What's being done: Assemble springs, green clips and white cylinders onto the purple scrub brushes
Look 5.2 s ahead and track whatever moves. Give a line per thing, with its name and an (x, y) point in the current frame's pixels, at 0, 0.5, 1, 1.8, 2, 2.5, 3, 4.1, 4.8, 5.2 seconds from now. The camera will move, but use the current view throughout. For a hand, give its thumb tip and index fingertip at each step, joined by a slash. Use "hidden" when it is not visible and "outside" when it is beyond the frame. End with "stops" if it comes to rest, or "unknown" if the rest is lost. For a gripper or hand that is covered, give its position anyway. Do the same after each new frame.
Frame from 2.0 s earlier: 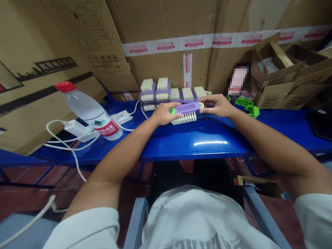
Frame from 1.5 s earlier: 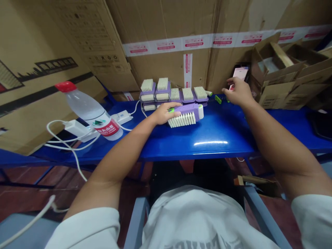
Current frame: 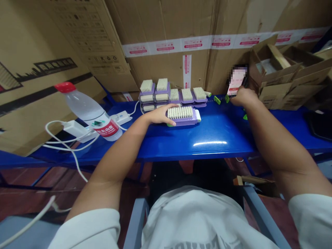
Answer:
clear plastic roller cover: hidden hidden hidden (226, 107) (216, 106) (211, 109) (210, 111) (212, 114) (207, 116) (206, 116)
left hand: (175, 126)/(179, 107) (177, 124)/(180, 108) (177, 124)/(181, 108) (177, 119)/(181, 107) (177, 120)/(181, 107) (176, 121)/(181, 107) (175, 127)/(180, 107) (173, 130)/(181, 114) (176, 129)/(181, 115) (176, 129)/(181, 115)

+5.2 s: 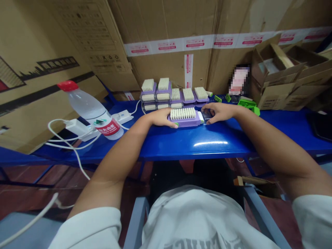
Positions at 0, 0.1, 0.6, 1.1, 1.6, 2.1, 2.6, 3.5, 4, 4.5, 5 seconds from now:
left hand: (177, 128)/(182, 115) (177, 128)/(182, 115) (177, 128)/(181, 115) (178, 130)/(180, 114) (178, 129)/(177, 113) (178, 129)/(178, 112) (177, 128)/(178, 113) (179, 130)/(183, 111) (179, 132)/(184, 111) (176, 103)/(180, 102) (177, 108)/(184, 107)
right hand: (206, 125)/(200, 115) (206, 125)/(200, 115) (205, 125)/(199, 115) (205, 125)/(200, 115) (205, 125)/(199, 114) (205, 125)/(199, 114) (204, 126)/(199, 114) (204, 127)/(197, 113) (225, 89)/(229, 83) (227, 84)/(231, 80) (206, 103)/(207, 103)

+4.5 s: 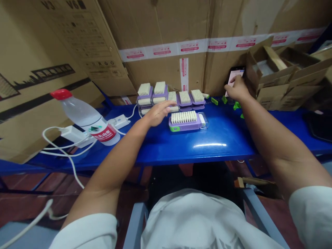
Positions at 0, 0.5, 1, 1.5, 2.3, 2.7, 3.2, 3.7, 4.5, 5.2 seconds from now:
left hand: (172, 107)/(177, 105) (174, 112)/(182, 110) (182, 111)/(182, 109) (176, 133)/(179, 120) stops
right hand: (223, 86)/(227, 81) (203, 106)/(204, 105) (202, 128)/(193, 112) (204, 129)/(195, 115) (203, 129)/(196, 116) (203, 129)/(195, 116) (202, 129)/(195, 116) (202, 129)/(196, 118) stops

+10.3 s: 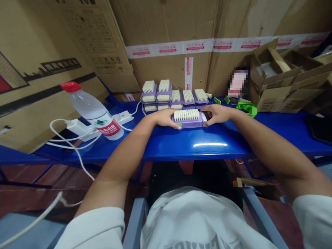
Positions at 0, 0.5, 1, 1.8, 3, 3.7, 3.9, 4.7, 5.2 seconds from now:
purple scrub brush with white roller: (188, 118) (188, 118) (188, 118) (189, 118) (188, 119) (188, 118) (188, 118) (190, 106) (191, 86)
clear plastic roller cover: (205, 118) (205, 118) (206, 118) (206, 118) (205, 119) (205, 118) (205, 118) (210, 106) (204, 106)
left hand: (180, 130)/(183, 117) (180, 130)/(183, 117) (180, 130)/(183, 117) (180, 130)/(182, 117) (180, 129)/(182, 118) (180, 129)/(183, 117) (180, 129)/(183, 117) (180, 119)/(181, 102) (182, 104)/(175, 83)
right hand: (202, 128)/(199, 118) (203, 127)/(199, 118) (202, 127)/(200, 118) (202, 128)/(199, 118) (202, 128)/(198, 118) (202, 128)/(198, 118) (202, 127)/(197, 118) (209, 101)/(201, 99) (206, 106)/(199, 97)

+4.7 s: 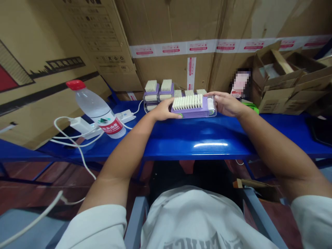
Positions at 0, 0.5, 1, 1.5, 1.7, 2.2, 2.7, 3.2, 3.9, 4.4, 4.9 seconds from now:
purple scrub brush with white roller: (192, 107) (194, 86) (190, 46) (187, 69) (188, 71) (187, 78) (181, 88) (180, 92) stops
clear plastic roller cover: (212, 107) (206, 106) (192, 78) (189, 90) (191, 88) (190, 91) (183, 98) (181, 99) (176, 97) stops
left hand: (182, 119)/(183, 102) (184, 105)/(178, 83) (180, 116)/(180, 115) (180, 118)/(179, 116) (180, 118)/(179, 117) (180, 119)/(180, 117) (180, 119)/(179, 118) (180, 119)/(180, 117) (177, 114)/(177, 104) (171, 99)/(168, 94) (168, 104)/(158, 89)
right hand: (211, 102)/(203, 99) (208, 106)/(201, 97) (190, 76)/(192, 70) (189, 88)/(194, 81) (194, 84)/(194, 84) (192, 87)/(193, 88) (184, 95)/(186, 94) (183, 103)/(186, 96) (180, 103)/(182, 99) (179, 105)/(179, 95) (179, 114)/(177, 96)

